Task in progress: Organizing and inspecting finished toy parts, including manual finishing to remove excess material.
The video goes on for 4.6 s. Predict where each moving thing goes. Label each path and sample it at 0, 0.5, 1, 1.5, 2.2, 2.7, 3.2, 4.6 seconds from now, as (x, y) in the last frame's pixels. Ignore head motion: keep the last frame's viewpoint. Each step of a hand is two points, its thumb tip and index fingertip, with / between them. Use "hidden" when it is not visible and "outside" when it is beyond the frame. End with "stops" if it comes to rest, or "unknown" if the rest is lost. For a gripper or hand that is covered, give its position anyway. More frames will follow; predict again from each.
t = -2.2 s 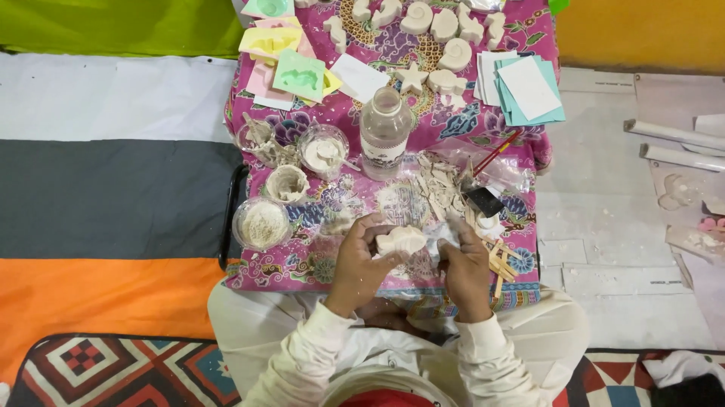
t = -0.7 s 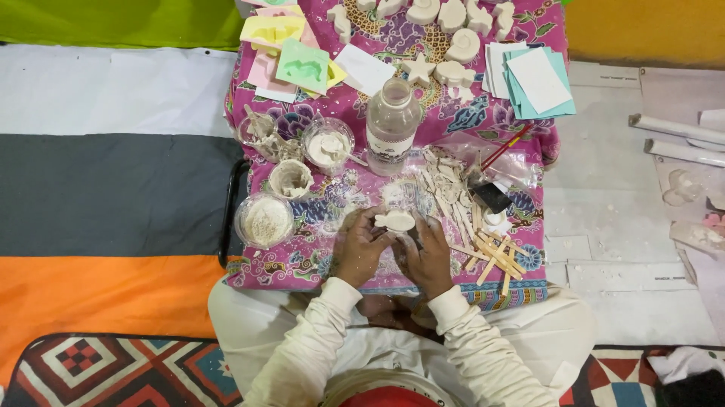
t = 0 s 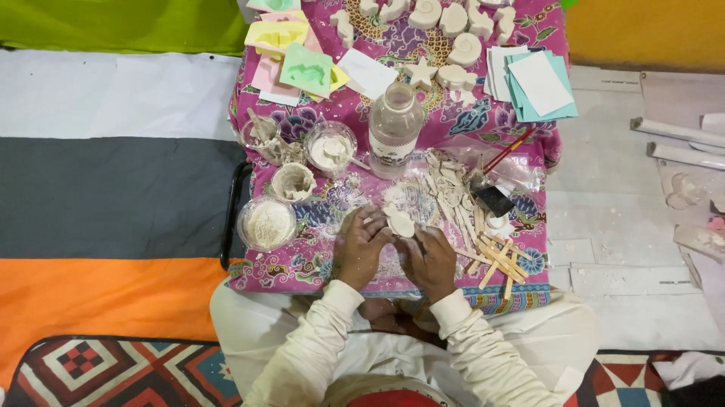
white plaster fish figure: (399, 222) (401, 223) (403, 233) (405, 232) (394, 221) (404, 233) (395, 233) (411, 243)
folded grey sandpaper: (420, 243) (421, 248) (455, 245) (425, 261) (467, 270) (460, 269) (451, 245) (464, 243)
left hand: (387, 229)/(373, 205) (393, 237)/(388, 211) (396, 248)/(394, 209) (405, 254)/(402, 218) (380, 237)/(394, 207) (404, 252)/(384, 200) (406, 250)/(379, 229) (431, 267)/(414, 228)
right hand: (406, 238)/(413, 228) (408, 241)/(416, 229) (443, 244)/(446, 238) (430, 271)/(421, 248) (468, 282)/(474, 262) (464, 278)/(473, 270) (454, 253)/(449, 242) (438, 238)/(444, 241)

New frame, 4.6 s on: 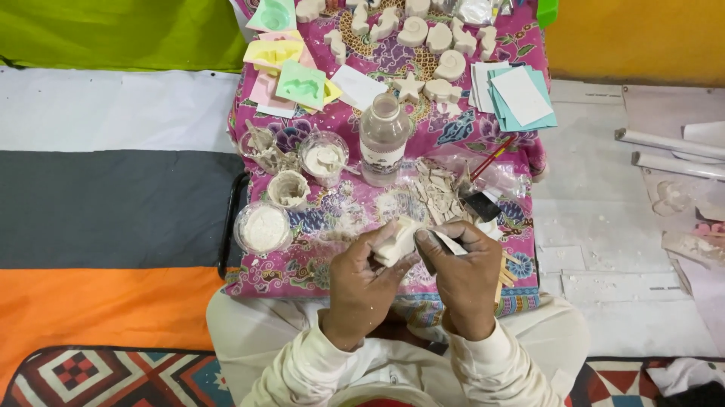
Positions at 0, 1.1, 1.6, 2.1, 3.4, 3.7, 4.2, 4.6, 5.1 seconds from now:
white plaster fish figure: (395, 242) (392, 250) (392, 259) (394, 264) (403, 270) (402, 267) (398, 260) (396, 261) (392, 260)
folded grey sandpaper: (445, 242) (484, 249) (483, 262) (448, 259) (462, 261) (467, 253) (462, 258) (454, 261) (472, 243)
left hand: (414, 264)/(397, 228) (404, 268)/(398, 231) (405, 274)/(396, 243) (403, 280)/(408, 253) (410, 285)/(416, 255) (409, 282)/(409, 253) (394, 280)/(400, 259) (396, 270)/(396, 264) (415, 278)/(383, 239)
right hand: (422, 238)/(427, 241) (475, 239)/(479, 234) (473, 251)/(474, 247) (423, 253)/(432, 255) (435, 258)/(443, 255) (446, 247)/(457, 234) (439, 252)/(451, 239) (435, 249)/(451, 245) (462, 241)/(482, 224)

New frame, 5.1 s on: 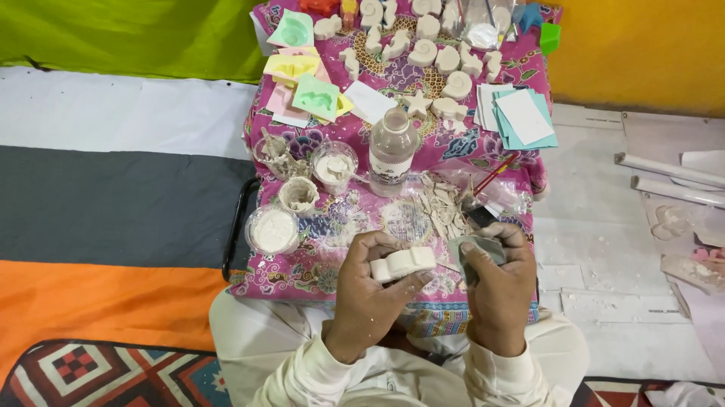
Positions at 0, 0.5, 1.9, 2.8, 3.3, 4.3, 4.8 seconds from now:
white plaster fish figure: (403, 263) (402, 268) (385, 243) (405, 255) (409, 256) (409, 250) (413, 251)
folded grey sandpaper: (479, 251) (486, 256) (462, 243) (435, 249) (434, 248) (448, 258) (453, 278)
left hand: (425, 281)/(396, 243) (425, 283)/(408, 260) (410, 255)/(382, 234) (403, 279)/(406, 244) (397, 277)/(407, 249) (391, 270)/(406, 249) (408, 262)/(413, 252)
right hand: (469, 249)/(489, 233) (481, 252)/(493, 243) (476, 261)/(461, 242) (431, 256)/(435, 244) (432, 259)/(436, 252) (447, 263)/(445, 252) (442, 275)/(448, 262)

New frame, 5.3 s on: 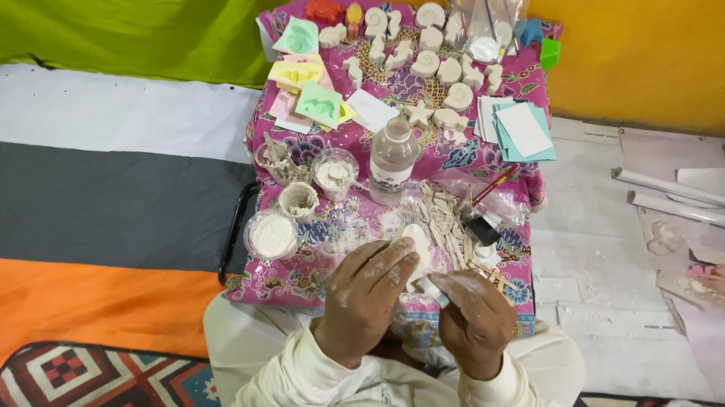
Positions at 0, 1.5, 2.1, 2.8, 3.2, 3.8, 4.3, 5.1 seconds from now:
white plaster fish figure: (416, 253) (420, 255) (398, 240) (405, 247) (406, 257) stops
folded grey sandpaper: (434, 291) (444, 276) (464, 287) (462, 276) (465, 277) (438, 270) (457, 245) (462, 250)
left hand: (410, 270)/(414, 258) (415, 274)/(421, 260) (411, 266)/(396, 227) (414, 274)/(394, 221) (415, 276)/(410, 247) (403, 277)/(408, 253) (420, 278)/(415, 253) (406, 275)/(403, 251)
right hand: (451, 298)/(437, 275) (443, 280)/(437, 277) (463, 283)/(461, 276) (468, 268)/(468, 260) (468, 267)/(469, 262) (427, 265)/(432, 264) (463, 235)/(473, 233) (465, 248)/(459, 233)

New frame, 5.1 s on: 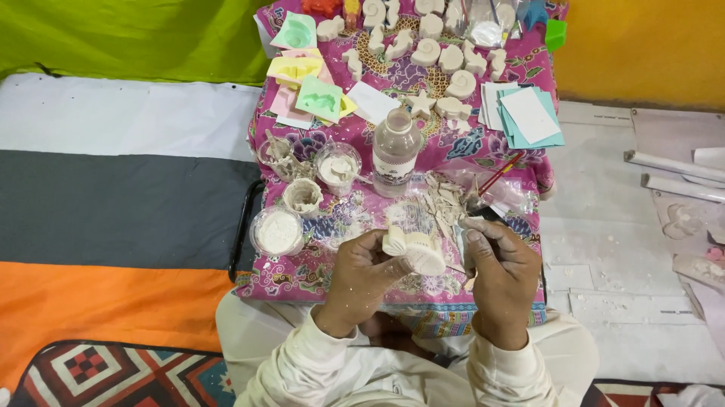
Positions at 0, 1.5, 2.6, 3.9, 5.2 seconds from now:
white plaster fish figure: (415, 251) (409, 239) (397, 236) (399, 255) (404, 244)
folded grey sandpaper: (469, 240) (471, 252) (469, 260) (440, 247) (454, 249)
left hand: (412, 266)/(408, 242) (411, 273)/(408, 219) (401, 265)/(378, 216) (408, 276)/(400, 253) (388, 238)/(400, 211)
right hand: (472, 237)/(465, 222) (470, 255)/(468, 245) (465, 266)/(465, 251) (441, 243)/(446, 234) (458, 233)/(461, 232)

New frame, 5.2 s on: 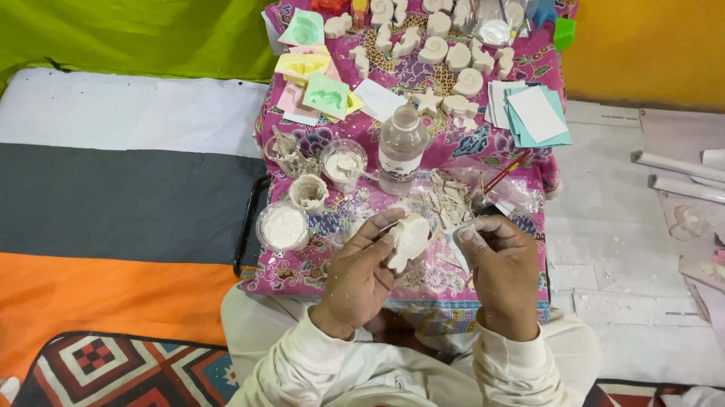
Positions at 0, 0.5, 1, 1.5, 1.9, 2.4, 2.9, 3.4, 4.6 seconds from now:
white plaster fish figure: (409, 240) (414, 247) (420, 257) (415, 247) (420, 241) (422, 236) (408, 244) stops
folded grey sandpaper: (459, 245) (442, 246) (496, 219) (458, 257) (441, 260) (427, 265) (467, 235) (469, 240) (462, 253)
left hand: (393, 234)/(405, 207) (405, 243)/(413, 214) (402, 254)/(415, 221) (418, 270)/(417, 226) (419, 256)/(422, 223) (417, 246)/(424, 220) (390, 239)/(404, 211) (388, 237)/(400, 220) (387, 243)/(402, 216)
right hand: (463, 230)/(466, 228) (439, 227)/(448, 239) (513, 205)/(525, 211) (469, 241)/(465, 233) (448, 244)/(455, 247) (434, 245)/(442, 255) (486, 221)/(489, 228) (462, 242)/(478, 227) (457, 251)/(463, 252)

